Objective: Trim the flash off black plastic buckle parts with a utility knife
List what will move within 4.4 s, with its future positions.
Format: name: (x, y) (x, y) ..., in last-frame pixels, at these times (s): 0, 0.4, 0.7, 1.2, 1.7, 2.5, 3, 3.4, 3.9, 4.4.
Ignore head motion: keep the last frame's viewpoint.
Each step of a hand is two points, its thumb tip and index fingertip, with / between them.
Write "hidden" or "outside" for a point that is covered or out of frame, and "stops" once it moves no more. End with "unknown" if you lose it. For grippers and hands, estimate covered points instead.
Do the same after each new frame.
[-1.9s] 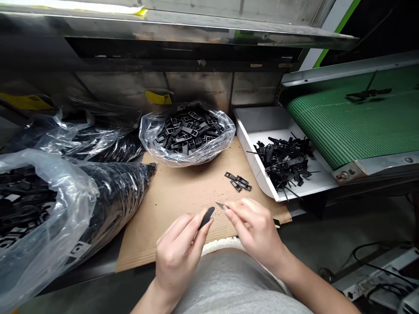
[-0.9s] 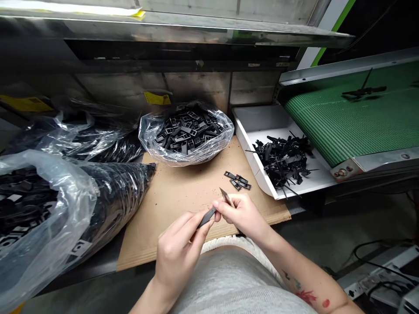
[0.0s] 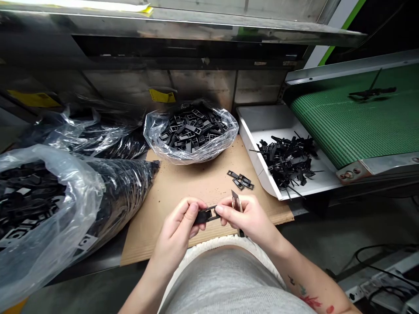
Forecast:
utility knife: (237, 207) (242, 215) (228, 209) (229, 214) (231, 216) (233, 218) (234, 207) (231, 225) (233, 220) (230, 209)
black plastic buckle: (206, 215) (211, 209) (203, 212) (199, 212) (200, 211) (205, 214) (208, 216) (202, 217) (204, 219) (209, 229)
left hand: (201, 202)/(205, 212) (203, 200)/(205, 202) (206, 204)/(211, 203) (199, 212)/(204, 206) (199, 213)/(205, 206) (203, 217)/(209, 212) (203, 220)/(209, 214) (198, 212)/(207, 223) (200, 216)/(209, 222) (205, 219)/(211, 232)
right hand: (216, 210)/(218, 221) (217, 215)/(216, 221) (216, 225)/(212, 209) (223, 216)/(214, 214) (223, 218)/(215, 217) (223, 221)/(215, 219) (225, 206)/(218, 206) (226, 223)/(217, 226) (225, 223)/(217, 226) (223, 209)/(217, 215)

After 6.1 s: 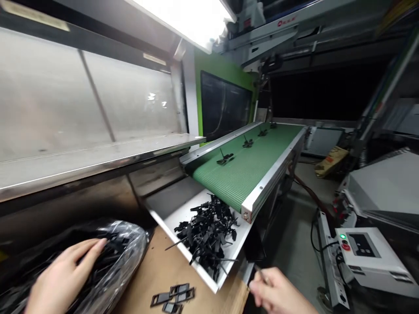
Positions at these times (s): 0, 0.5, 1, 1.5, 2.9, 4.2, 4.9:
utility knife: (261, 276) outside (337, 253) outside outside outside outside
black plastic buckle: (160, 299) (160, 299) (160, 299) outside outside hidden hidden
right hand: (245, 285)/(256, 297) outside (320, 231)/(317, 234) outside outside outside outside

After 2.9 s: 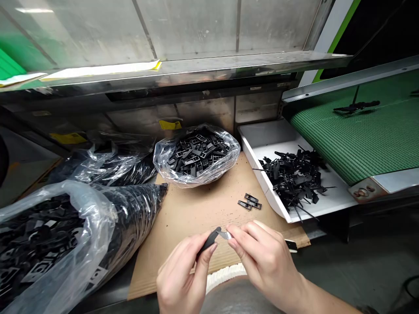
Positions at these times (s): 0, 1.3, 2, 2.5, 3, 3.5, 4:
utility knife: (245, 240) (229, 248) (228, 249) (242, 220) (222, 235) (230, 246) (257, 243)
black plastic buckle: (209, 240) (192, 250) (191, 252) (197, 249) (195, 251) (187, 251) (191, 255)
left hand: (211, 249)/(215, 237) (187, 263)/(192, 252) (185, 263)/(192, 252) (189, 264)/(197, 251) (189, 253)/(197, 241) (184, 250)/(183, 249) (189, 252)/(189, 254)
right hand: (234, 245)/(225, 232) (215, 252)/(209, 247) (213, 253)/(207, 250) (234, 217)/(227, 221) (202, 235)/(212, 255) (215, 247)/(207, 238) (225, 250)/(217, 254)

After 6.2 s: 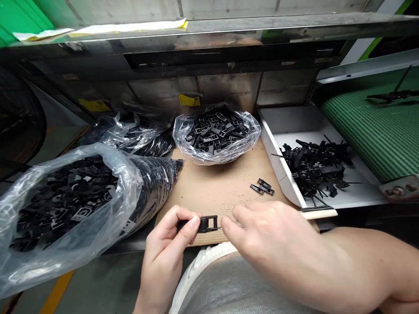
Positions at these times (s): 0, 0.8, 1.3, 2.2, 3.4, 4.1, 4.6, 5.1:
utility knife: (295, 216) (231, 219) (230, 221) (233, 216) (233, 209) (242, 219) (328, 198) (314, 192)
black plastic buckle: (203, 224) (199, 220) (201, 220) (206, 222) (216, 240) (220, 207) (283, 172) (276, 180)
left hand: (198, 219)/(197, 226) (198, 212)/(208, 213) (197, 223)/(204, 215) (202, 227)/(211, 219) (209, 230)/(213, 253) (224, 206)/(224, 216) (286, 174)/(289, 173) (276, 183)/(285, 180)
right hand: (244, 231)/(239, 240) (222, 227)/(212, 209) (221, 223)/(215, 226) (222, 213)/(217, 218) (223, 210)/(220, 219) (222, 236)/(232, 231) (325, 199)/(305, 181) (302, 186)/(289, 175)

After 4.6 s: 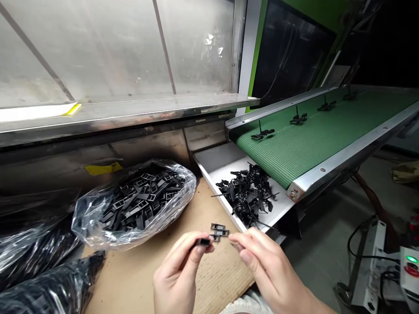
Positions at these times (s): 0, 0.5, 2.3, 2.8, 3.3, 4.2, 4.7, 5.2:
utility knife: (245, 248) (231, 251) hidden hidden (182, 266) (303, 238) (256, 254) (204, 271)
black plastic buckle: (202, 242) (198, 255) hidden hidden hidden hidden hidden hidden
black plastic sprue with molded parts: (263, 134) (263, 134) (263, 134) (255, 134) (171, 282) (263, 217) hidden hidden
left hand: (205, 242)/(209, 239) (200, 258)/(204, 252) unknown
right hand: (243, 251)/(227, 237) (220, 251)/(210, 240) (395, 95)/(397, 96) (250, 123)/(252, 121) (181, 267)/(179, 278) (277, 223)/(270, 221) unknown

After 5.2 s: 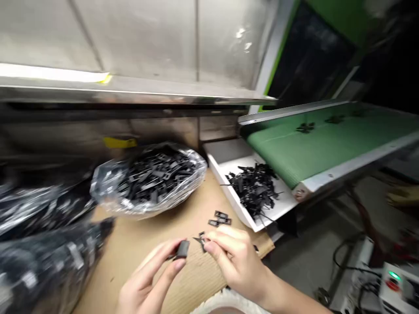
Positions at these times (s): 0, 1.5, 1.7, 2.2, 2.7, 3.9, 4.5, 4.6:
utility knife: (221, 243) (199, 297) (204, 265) (209, 270) (217, 269) (206, 278) (209, 289) (208, 291)
black plastic buckle clip: (182, 249) (170, 271) (177, 274) (178, 269) (175, 284) (172, 291) (174, 295) (176, 298)
left hand: (182, 266)/(179, 249) (170, 285)/(175, 264) (176, 284)/(182, 265) (179, 278)/(174, 255) (177, 295)/(183, 279) (174, 303)/(181, 285) (169, 304)/(184, 287) (168, 306)/(185, 287)
right hand: (209, 245)/(199, 251) (187, 292)/outside (183, 276)/(195, 282) (202, 269)/(191, 267) (200, 279)/(189, 274) (194, 284)/(189, 300) (193, 297)/outside (191, 299)/outside

